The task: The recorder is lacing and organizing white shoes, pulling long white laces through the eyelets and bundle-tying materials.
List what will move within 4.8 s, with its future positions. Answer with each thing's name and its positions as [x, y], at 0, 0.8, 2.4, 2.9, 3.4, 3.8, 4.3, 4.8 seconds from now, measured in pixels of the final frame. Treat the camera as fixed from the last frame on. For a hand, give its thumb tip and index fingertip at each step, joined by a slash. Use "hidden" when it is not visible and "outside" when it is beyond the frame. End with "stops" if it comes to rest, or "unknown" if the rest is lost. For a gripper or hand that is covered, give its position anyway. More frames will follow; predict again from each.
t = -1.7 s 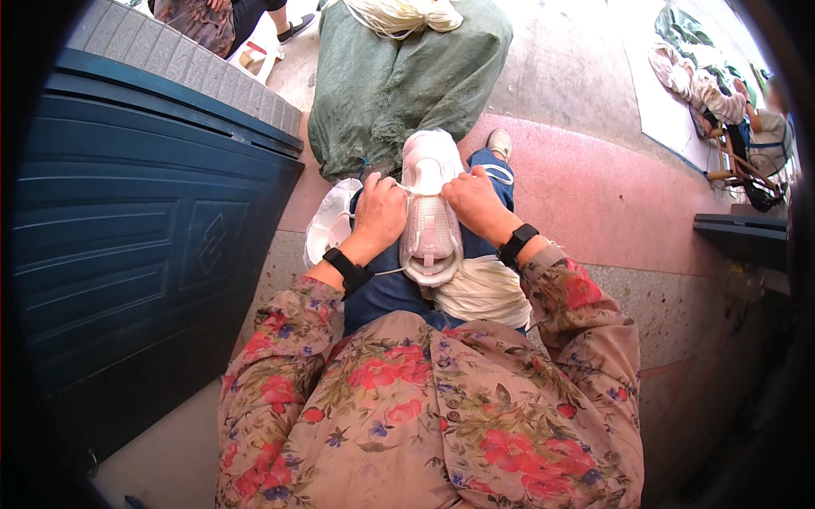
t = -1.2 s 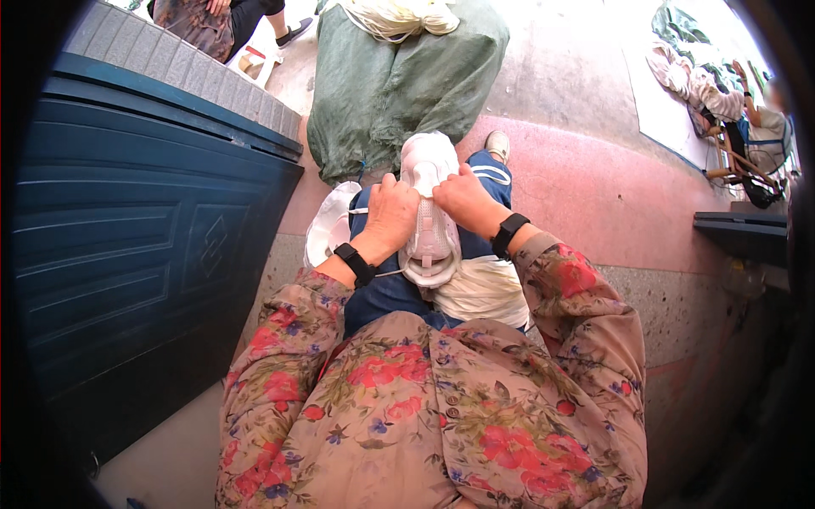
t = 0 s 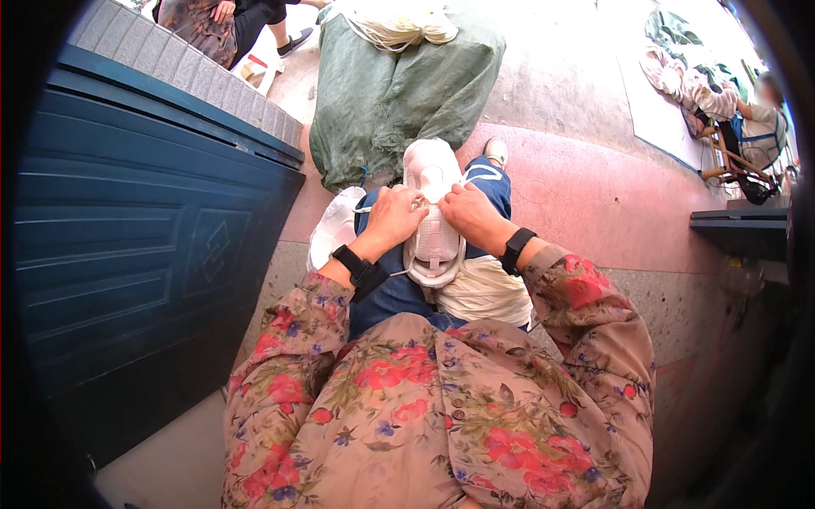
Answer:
white shoelace: [433, 201] [422, 200] [447, 197] [454, 187] [452, 189] [454, 191] [437, 191] [429, 205]
left hand: [419, 209]/[417, 196] [420, 217]/[423, 203] [408, 192]/[405, 189] [429, 178]/[431, 167] [443, 186]/[450, 182] [448, 178]/[453, 173] [400, 139]/[403, 154] [254, 175]/[254, 185]
right hand: [452, 214]/[448, 212] [427, 218]/[431, 214] [591, 106]/[567, 94] unknown

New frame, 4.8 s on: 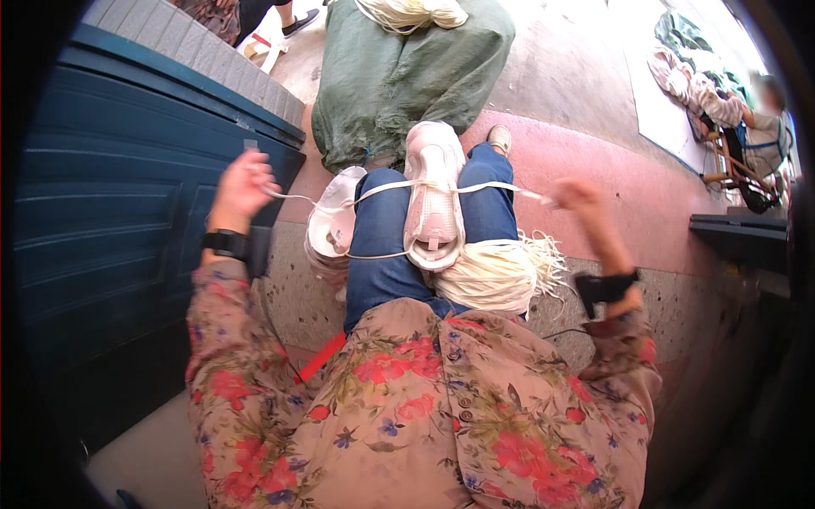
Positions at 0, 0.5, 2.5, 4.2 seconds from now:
white shoelace: [436, 187] [436, 185] [444, 186] [469, 188]
left hand: [254, 151]/[254, 162] [414, 194]/[417, 198] [434, 192]/[432, 187] [440, 155]/[442, 150]
right hand: [569, 191]/[562, 188] [464, 186]/[463, 187] [454, 199]/[456, 197] unknown

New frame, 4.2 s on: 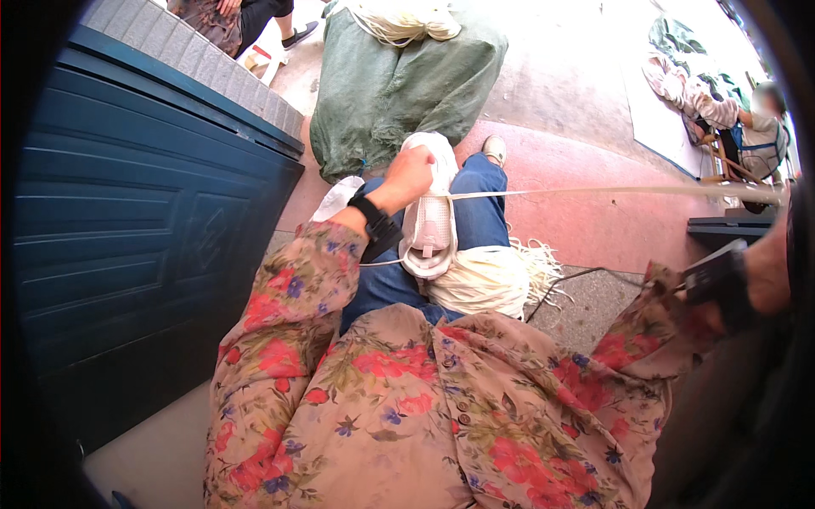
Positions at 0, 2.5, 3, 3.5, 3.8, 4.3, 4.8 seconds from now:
white shoelace: [452, 196] [465, 196] [430, 205] [425, 204] stops
left hand: [428, 166]/[430, 161] [459, 204]/[460, 201] [225, 113]/[229, 113] [385, 203]/[390, 207] [398, 215]/[400, 214] [394, 215]/[395, 216] [395, 213]/[393, 212]

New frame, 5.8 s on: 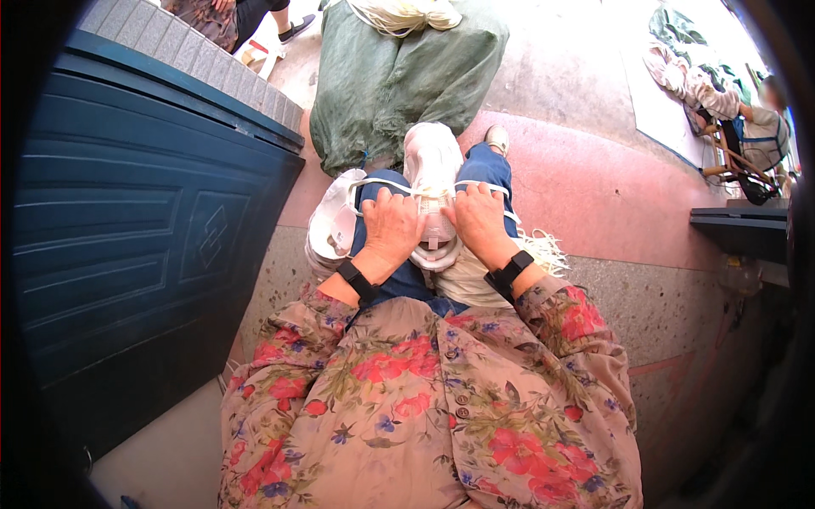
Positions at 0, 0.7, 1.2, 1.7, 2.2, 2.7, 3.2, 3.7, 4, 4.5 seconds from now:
left hand: [421, 214]/[408, 211] [445, 148]/[448, 144] [425, 211]/[424, 207] [428, 209]/[425, 207] [428, 214]/[430, 208] [436, 208]/[441, 196] [436, 206]/[436, 192] [438, 205]/[426, 178] [437, 202]/[428, 180] [444, 209]/[443, 198]
right hand: [453, 207]/[464, 206] [466, 200]/[463, 198] [459, 202]/[458, 203] [447, 188]/[445, 186] [446, 207]/[448, 193] [456, 208]/[451, 193] [456, 209]/[448, 190] [449, 205]/[449, 189] [445, 200]/[446, 187] [459, 186]/[458, 177]

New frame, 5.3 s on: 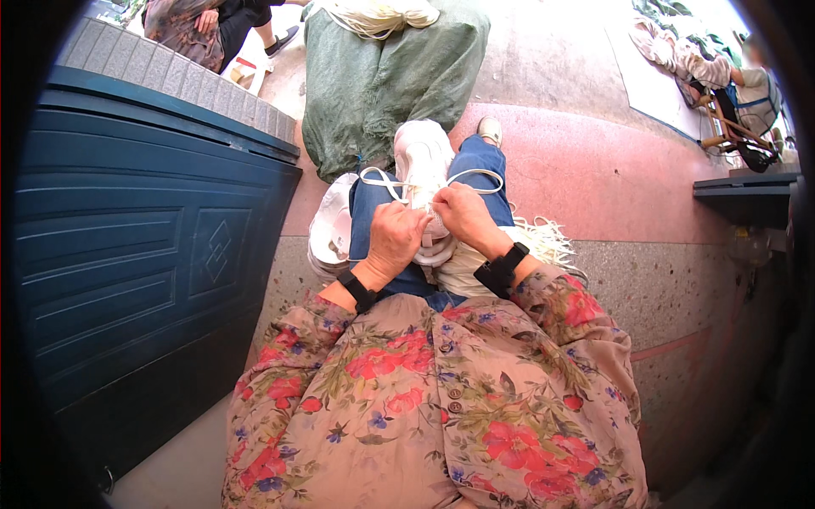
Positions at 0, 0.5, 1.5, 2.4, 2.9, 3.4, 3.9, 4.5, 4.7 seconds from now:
left hand: [429, 220]/[423, 219] [424, 211]/[423, 203] [331, 175]/[343, 176] [162, 199]/[167, 185] [207, 174]/[218, 162] [419, 195]/[410, 187] [418, 178]/[418, 175] [401, 179]/[400, 174] [380, 179]/[380, 180]
right hand: [438, 203]/[439, 202] [425, 202]/[423, 189] [548, 221]/[547, 220] [449, 193]/[447, 189] [452, 213]/[459, 212] [454, 214]/[457, 216] [452, 212]/[458, 215] [568, 222]/[568, 222] [555, 232]/[558, 229]

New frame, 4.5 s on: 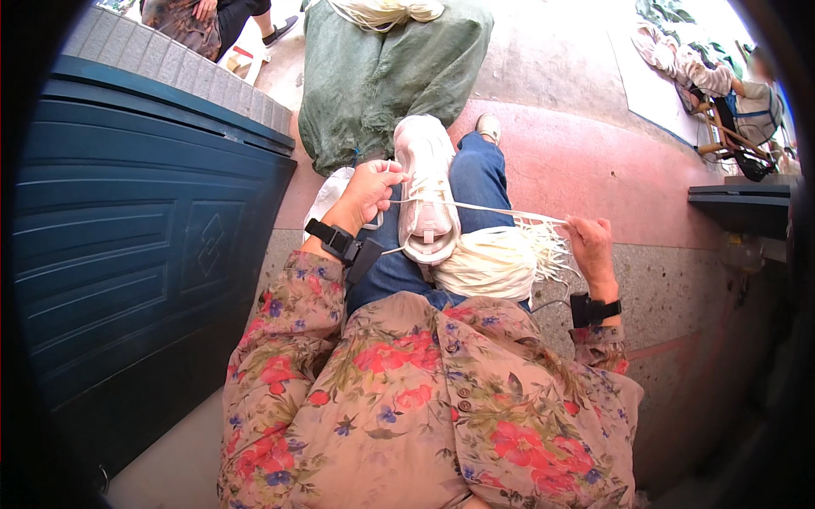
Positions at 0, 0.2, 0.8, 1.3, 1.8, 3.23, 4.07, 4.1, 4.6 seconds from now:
white shoelace: [429, 197] [430, 197] [417, 196] [440, 185] [444, 187] [425, 196] [427, 200] stops
left hand: [403, 176]/[402, 170] [382, 175]/[382, 176] [395, 186]/[396, 192] [436, 188]/[432, 186] [439, 184]/[433, 181] [400, 216]/[395, 217] [398, 212]/[395, 211] [400, 212]/[396, 211] [407, 209]/[400, 213]
right hand: [569, 226]/[570, 225] [555, 235]/[558, 231] [440, 196]/[429, 187] [453, 189]/[446, 178] [454, 183]/[450, 175] [465, 204]/[467, 207] [650, 165]/[640, 152] [660, 167]/[651, 152] [608, 165]/[601, 156]

